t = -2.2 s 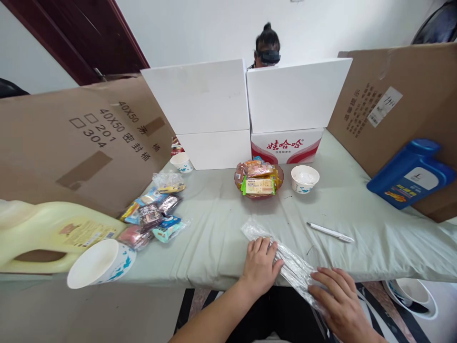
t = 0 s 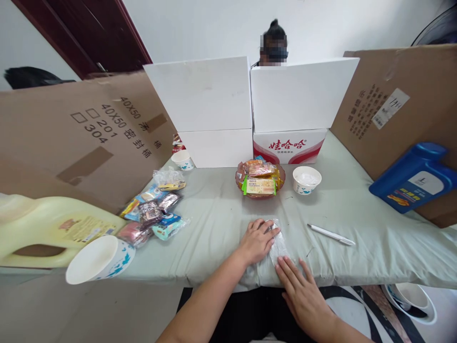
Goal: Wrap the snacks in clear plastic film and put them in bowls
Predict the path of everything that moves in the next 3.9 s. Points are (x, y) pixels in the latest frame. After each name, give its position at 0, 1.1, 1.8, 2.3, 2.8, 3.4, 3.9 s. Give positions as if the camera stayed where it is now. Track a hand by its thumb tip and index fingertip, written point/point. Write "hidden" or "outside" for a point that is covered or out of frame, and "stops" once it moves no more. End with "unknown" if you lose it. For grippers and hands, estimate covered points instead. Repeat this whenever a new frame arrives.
clear plastic film: (278, 248) (272, 242) (271, 244) (305, 191) hidden hidden hidden
small paper bowl with teal pattern: (306, 180) (306, 180) (306, 180) (306, 180) (303, 181) (346, 152) (348, 142)
left hand: (273, 240)/(281, 229) (272, 242)/(276, 230) (252, 224)/(254, 218) (256, 225)/(259, 222) (257, 228)/(261, 226) (259, 228)/(263, 230) (259, 228)/(262, 230)
right hand: (288, 283)/(274, 264) (278, 237)/(277, 239) (265, 266)/(264, 236) (312, 197)/(303, 190) (297, 190)/(299, 182) (332, 163)/(337, 158) (287, 195)/(289, 193)

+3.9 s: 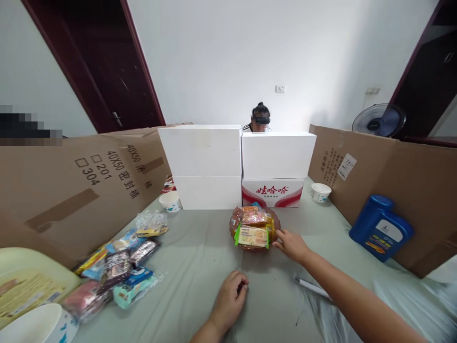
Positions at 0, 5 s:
red bowl of packaged snacks: (254, 229) (317, 198)
yellow snack packets: (151, 229) (242, 248)
clear plastic film: (150, 223) (239, 247)
left hand: (244, 286)/(247, 288) (139, 217)/(134, 216)
right hand: (274, 243)/(276, 240) (243, 244)/(251, 236)

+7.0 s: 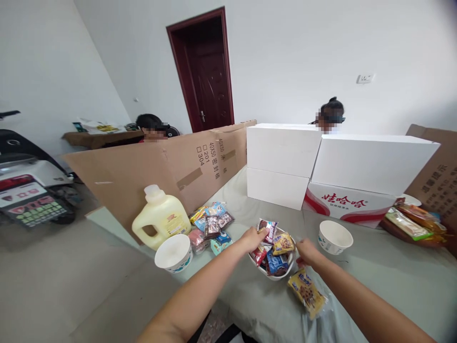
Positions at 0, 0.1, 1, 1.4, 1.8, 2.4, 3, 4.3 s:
white square bowl: (275, 261) (275, 262) (270, 251) (273, 211) (278, 210) (304, 233) stops
yellow snack packets: (308, 293) (308, 293) (308, 293) (308, 293) (308, 293) (308, 293) (316, 308) (320, 275)
clear plastic film: (311, 293) (311, 293) (311, 293) (311, 293) (311, 293) (311, 293) (321, 312) (341, 282)
bunch of assorted snack packets: (273, 249) (274, 249) (268, 236) (246, 221) (240, 233) (243, 233) (249, 231) (249, 231)
film-wrapped blue and brown snack: (277, 264) (279, 266) (278, 250) (259, 234) (257, 238) (261, 238) (257, 237) (257, 237)
right hand: (287, 238)/(287, 238) (286, 239)/(286, 238) (281, 226)/(280, 218) (263, 208)/(260, 200) (281, 211)/(282, 204) (321, 219)/(326, 216) (411, 338)/(399, 322) (420, 333)/(407, 321)

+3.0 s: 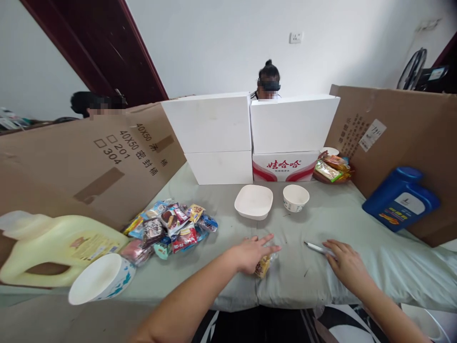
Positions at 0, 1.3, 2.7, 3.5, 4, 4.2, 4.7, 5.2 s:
yellow snack packets: (264, 263) (267, 235) (268, 234) (245, 195) (250, 196) stops
clear plastic film: (268, 264) (282, 234) (265, 256) (250, 260) (260, 255) (256, 262) (264, 263) (262, 254)
left hand: (252, 267)/(279, 250) (256, 241)/(257, 239) (266, 244)/(270, 227) (243, 190)/(244, 188) (259, 262)/(259, 260) (238, 314)/(243, 282) (227, 279)/(229, 285) (231, 242)/(231, 244)
right hand: (326, 252)/(321, 245) (331, 247)/(325, 242) (277, 264)/(276, 268) (278, 264)/(272, 259) (282, 273)/(276, 266) (293, 305)/(286, 282) (306, 297)/(303, 302) (295, 248)/(293, 239)

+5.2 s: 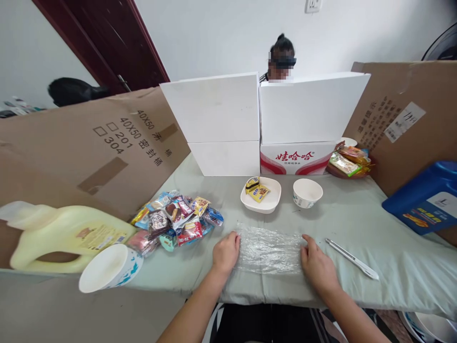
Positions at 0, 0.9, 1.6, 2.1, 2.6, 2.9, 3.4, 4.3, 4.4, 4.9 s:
clear plastic film: (269, 251) (270, 251) (270, 253) (271, 241) (269, 242) (277, 250) (286, 276) (272, 246) (273, 251) (274, 255)
left hand: (237, 237)/(237, 239) (266, 261)/(266, 236) (226, 268)/(234, 270) (238, 228)/(241, 228) (267, 249)/(264, 230) (264, 251)/(267, 236) (277, 288)/(290, 289) (266, 245)/(272, 246) (266, 245)/(272, 245) (264, 248)/(275, 244)
right hand: (306, 247)/(303, 237) (274, 266)/(272, 240) (312, 281)/(307, 280) (305, 239)/(304, 239) (275, 264)/(273, 238) (306, 293)/(301, 263) (315, 313)/(307, 315) (276, 244)/(275, 232) (280, 254)/(278, 239) (275, 311)/(265, 280)

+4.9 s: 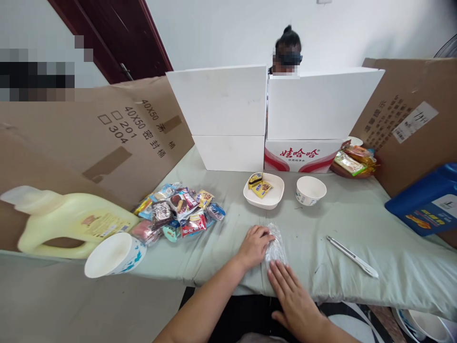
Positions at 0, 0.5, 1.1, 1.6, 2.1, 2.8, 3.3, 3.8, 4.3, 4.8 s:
clear plastic film: (276, 250) (275, 258) (269, 243) (276, 244) (264, 258) hidden hidden hidden hidden hidden
film-wrapped blue and brown snack: (216, 212) (216, 212) (216, 212) (216, 212) (216, 212) (216, 212) (216, 212) (258, 222) (268, 239) (264, 237)
white utility knife: (353, 256) (353, 256) (353, 256) (353, 256) (353, 256) (353, 256) (353, 256) (353, 256) (332, 249) (292, 241)
left hand: (266, 242)/(276, 239) (268, 246)/(276, 248) (261, 241)/(271, 228) (268, 243)/(269, 237) (250, 232)/(254, 228) (258, 236)/(262, 234) (228, 229)/(242, 214) (253, 222)/(254, 213) (288, 274)/(291, 254) (260, 236)/(258, 240)
right hand: (274, 303)/(267, 273) (280, 282)/(274, 281) (276, 236)/(275, 239) (287, 234)/(286, 226) (264, 274)/(260, 254) (297, 193)/(300, 189) (308, 211)/(307, 209) (322, 251)/(319, 247) (337, 254)/(327, 243) (297, 250)/(285, 237)

